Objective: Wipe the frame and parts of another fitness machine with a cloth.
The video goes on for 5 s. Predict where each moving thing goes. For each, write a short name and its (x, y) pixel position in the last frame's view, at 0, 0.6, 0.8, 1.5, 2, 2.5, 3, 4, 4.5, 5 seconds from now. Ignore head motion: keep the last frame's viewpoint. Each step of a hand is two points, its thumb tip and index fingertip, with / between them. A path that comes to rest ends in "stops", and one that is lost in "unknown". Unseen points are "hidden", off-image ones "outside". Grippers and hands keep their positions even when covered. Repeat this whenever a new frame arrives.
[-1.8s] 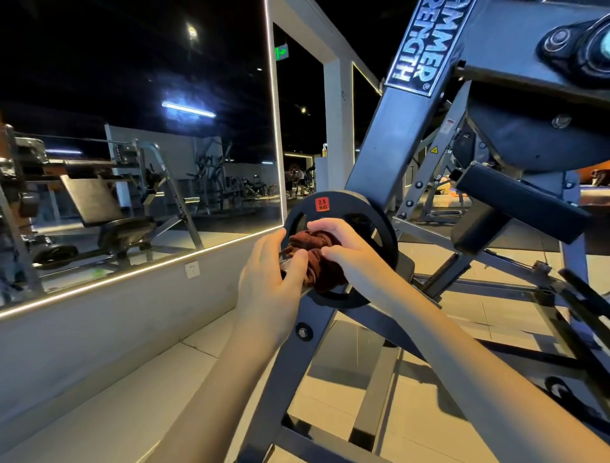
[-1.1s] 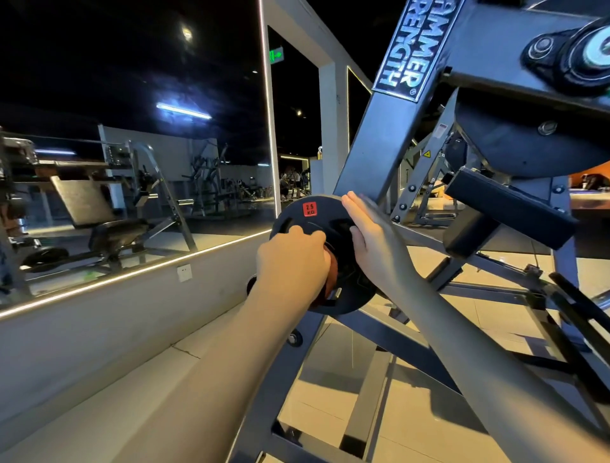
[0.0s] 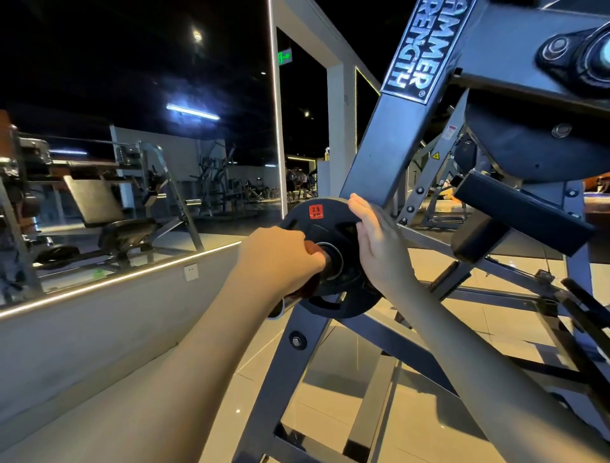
dark reddish-brown cloth: (305, 271) (306, 274) (315, 268) (316, 265) (303, 269) (284, 269) (305, 265) (306, 267) (310, 264) (369, 190)
left hand: (323, 246)/(297, 253) (321, 256)/(298, 253) (333, 243)/(311, 248) (331, 245)/(307, 248) (326, 246)/(301, 251) (331, 274)/(327, 252) (325, 240)/(303, 251) (292, 238)/(292, 255) (289, 237)/(292, 256) (328, 220)/(327, 213)
right hand: (358, 225)/(359, 202) (360, 227)/(361, 204) (359, 225)/(358, 204) (363, 228)/(355, 201) (363, 226)/(355, 198) (366, 230)/(354, 201) (362, 229)/(354, 200) (296, 254)/(292, 248) (304, 251)/(299, 242) (374, 197)/(378, 174)

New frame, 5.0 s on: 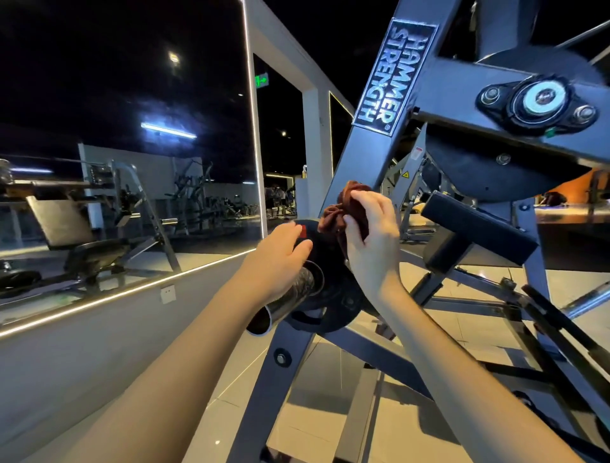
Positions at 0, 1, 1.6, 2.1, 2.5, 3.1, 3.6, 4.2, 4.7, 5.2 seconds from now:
dark reddish-brown cloth: (345, 212) (335, 196) (337, 223) (326, 236) (353, 264) (606, 304) outside outside outside outside
left hand: (310, 239)/(308, 233) (330, 227)/(318, 207) (319, 270)/(300, 237) (307, 290)/(290, 280) (309, 288)/(297, 271) (520, 311)/(497, 290) outside outside outside outside
right hand: (350, 218)/(353, 197) (344, 215)/(328, 194) (342, 215)/(334, 199) (335, 239)/(329, 216) (363, 258)/(352, 239) outside/(591, 268) outside outside outside outside

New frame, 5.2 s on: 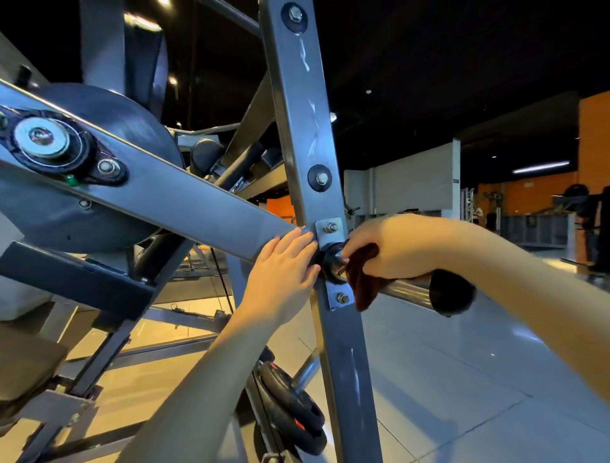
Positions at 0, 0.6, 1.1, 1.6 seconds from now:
dark reddish-brown cloth: (365, 275) (387, 262) (387, 266) (461, 280)
left hand: (319, 259)/(319, 232) (317, 268)/(317, 235) (342, 260)/(345, 255) (360, 263)/(364, 256)
right hand: (360, 267)/(337, 262) (358, 277)/(344, 244) (390, 256)/(372, 256) (447, 249)/(423, 246)

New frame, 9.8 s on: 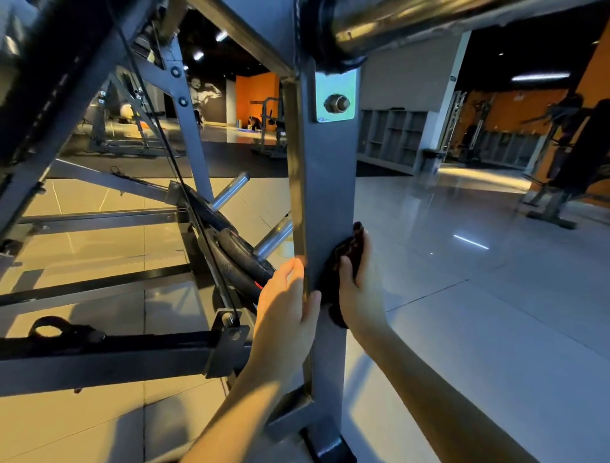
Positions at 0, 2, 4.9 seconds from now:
dark reddish-brown cloth: (343, 267) (347, 218) (334, 89)
left hand: (313, 289)/(304, 264) (344, 236)/(335, 204) (382, 140)/(350, 118)
right hand: (344, 253)/(357, 223) (346, 211)/(330, 185) (336, 95)/(330, 45)

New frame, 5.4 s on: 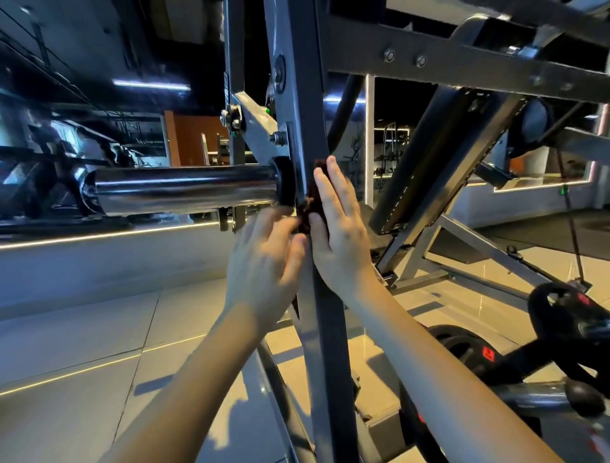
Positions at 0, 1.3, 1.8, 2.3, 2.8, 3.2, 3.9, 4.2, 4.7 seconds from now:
dark reddish-brown cloth: (315, 199) (337, 262) (331, 267) (343, 283) (332, 296) (333, 301) (336, 304) (329, 334) hidden
left hand: (300, 229)/(300, 222) (325, 285)/(308, 271) (317, 298)/(299, 259) (323, 293)/(313, 253) (323, 282)/(306, 245) (329, 283)/(309, 250) (338, 340)/(330, 306) unknown
right hand: (314, 210)/(321, 174) (335, 271)/(344, 231) (329, 274)/(339, 237) (335, 291)/(345, 267) (331, 305)/(321, 277) (331, 294)/(323, 278) (338, 313)/(326, 292) (332, 336)/(327, 324) unknown

